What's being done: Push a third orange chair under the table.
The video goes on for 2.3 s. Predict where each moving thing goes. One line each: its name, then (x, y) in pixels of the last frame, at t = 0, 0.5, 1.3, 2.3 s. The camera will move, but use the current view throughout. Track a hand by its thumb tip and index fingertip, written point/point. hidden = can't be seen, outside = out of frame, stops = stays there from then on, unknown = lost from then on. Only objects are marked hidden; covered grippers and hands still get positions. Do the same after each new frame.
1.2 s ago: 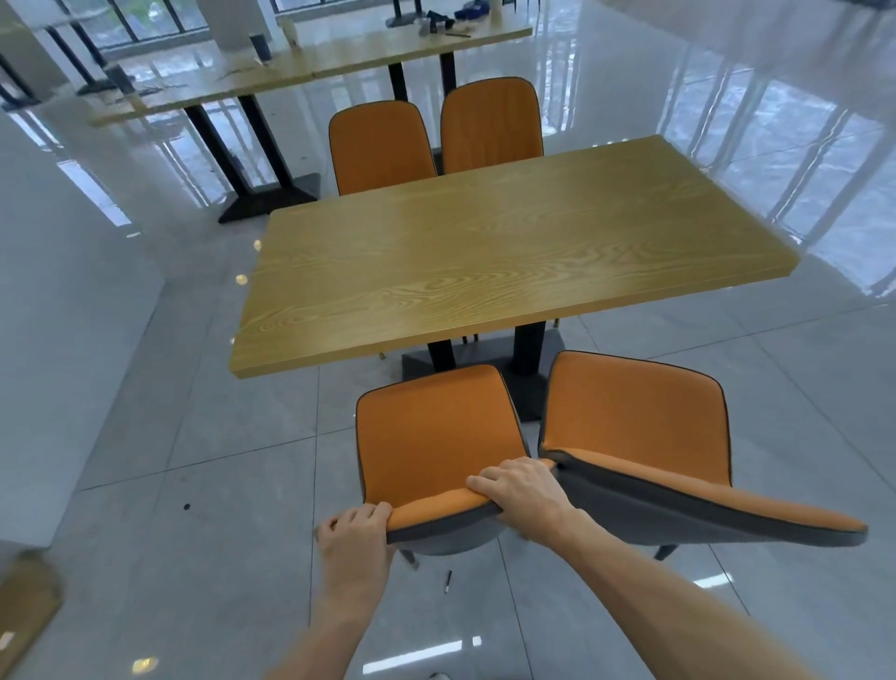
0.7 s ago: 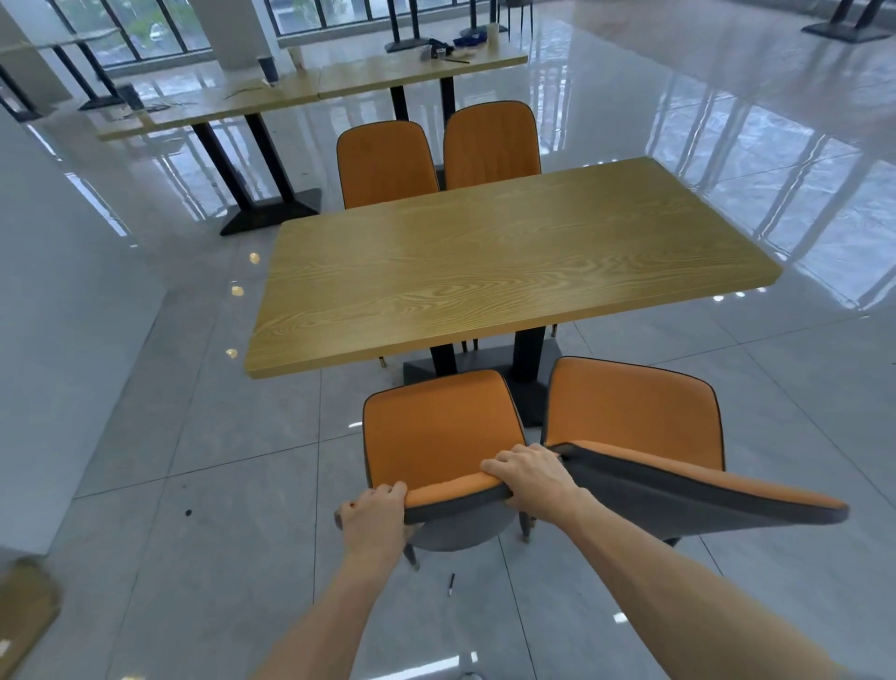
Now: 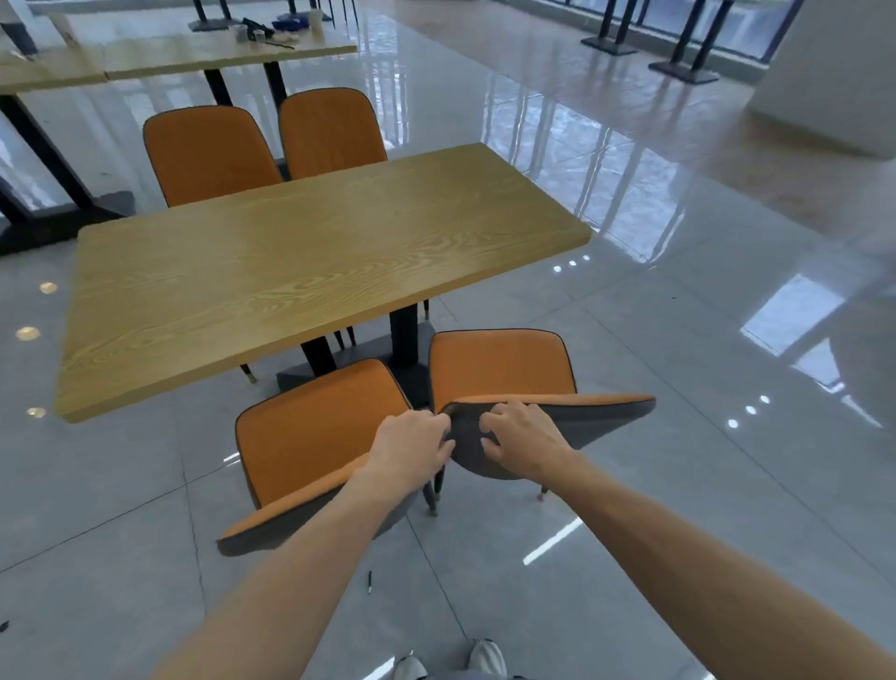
orange chair with grey back: (507, 395) (533, 385) (550, 383) (523, 347)
left hand: (455, 432)/(447, 427) (526, 427)/(522, 390) (534, 427)/(533, 414) (536, 409)/(538, 379)
right hand: (480, 431)/(486, 433) (562, 423)/(551, 404) (626, 435)/(608, 404) (600, 360)/(586, 341)

